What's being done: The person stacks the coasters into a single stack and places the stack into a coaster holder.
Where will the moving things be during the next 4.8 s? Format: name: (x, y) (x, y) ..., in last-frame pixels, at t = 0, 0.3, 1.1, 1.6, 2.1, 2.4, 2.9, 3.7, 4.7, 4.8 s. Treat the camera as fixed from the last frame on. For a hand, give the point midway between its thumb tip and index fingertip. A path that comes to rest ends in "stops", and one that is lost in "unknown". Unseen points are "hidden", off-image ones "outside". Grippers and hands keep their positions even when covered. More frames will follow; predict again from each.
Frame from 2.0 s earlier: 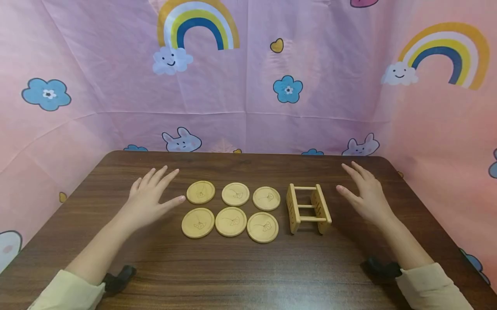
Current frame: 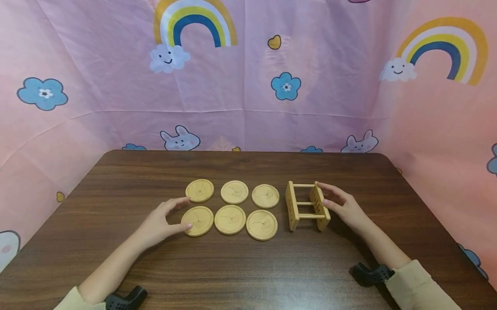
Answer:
round wooden coaster: (197, 221) (197, 221) (197, 221) (197, 221) (197, 220) (198, 218) (203, 216) (216, 216) (228, 217) (228, 217)
left hand: (183, 211) (186, 214) (190, 221) (190, 222) (190, 220) (190, 218) (196, 215) (209, 216) (221, 218) (222, 218)

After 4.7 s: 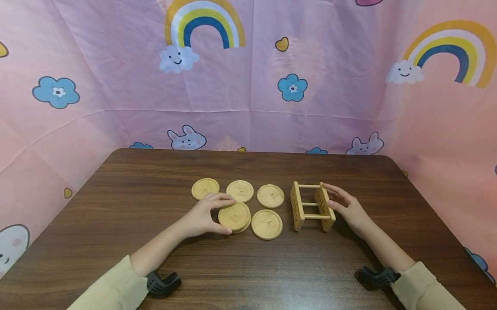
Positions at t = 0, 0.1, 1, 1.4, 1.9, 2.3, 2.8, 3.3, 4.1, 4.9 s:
left hand: (227, 216) (227, 216) (228, 216) (228, 217) (226, 213) (220, 204) (210, 193) (202, 186) stops

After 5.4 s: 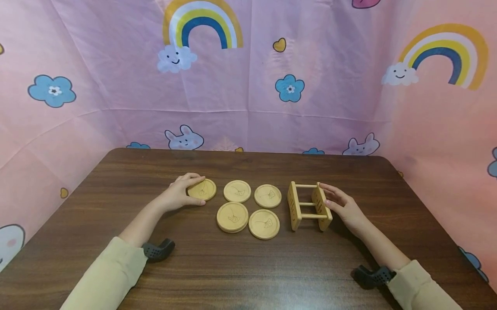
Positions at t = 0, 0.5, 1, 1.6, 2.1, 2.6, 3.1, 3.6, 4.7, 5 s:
round wooden coaster: (202, 189) (203, 188) (206, 189) (215, 198) (220, 203) (226, 209) (230, 212) stops
left hand: (197, 189) (198, 188) (202, 188) (211, 199) (216, 203) (222, 209) (226, 213) (227, 213) (227, 208) (225, 199)

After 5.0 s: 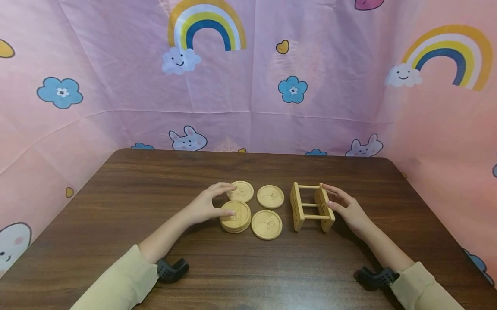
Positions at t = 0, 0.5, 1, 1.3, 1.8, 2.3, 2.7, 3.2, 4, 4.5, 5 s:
round wooden coaster: (241, 191) (241, 191) (241, 191) (241, 191) (241, 191) (240, 191) (239, 191) (238, 188) (234, 182) (233, 182) (233, 187)
left hand: (228, 199) (225, 188) (224, 183) (225, 184) (228, 189) (230, 191) (230, 191) (230, 188) (226, 183) (225, 183) (225, 188)

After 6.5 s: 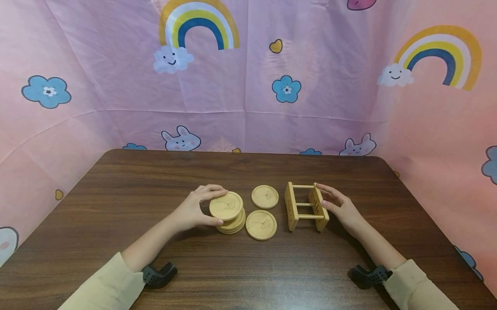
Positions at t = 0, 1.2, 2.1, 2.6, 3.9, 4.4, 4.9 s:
left hand: (218, 207) (220, 213) (220, 212) (227, 210) (253, 220) (259, 224) (257, 226)

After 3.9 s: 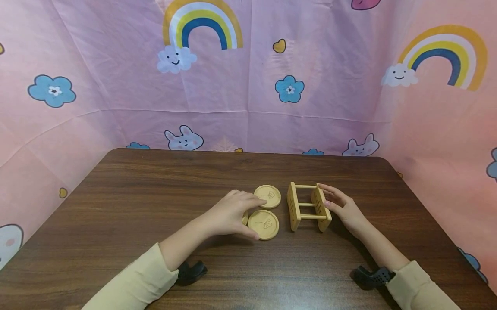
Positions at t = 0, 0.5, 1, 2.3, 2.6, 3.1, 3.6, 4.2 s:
round wooden coaster: (263, 225) (263, 225) (264, 225) (265, 227) (266, 227) (268, 223) (267, 217) (256, 212)
left hand: (256, 220) (261, 224) (259, 226) (261, 229) (262, 228) (264, 223) (262, 218) (251, 211)

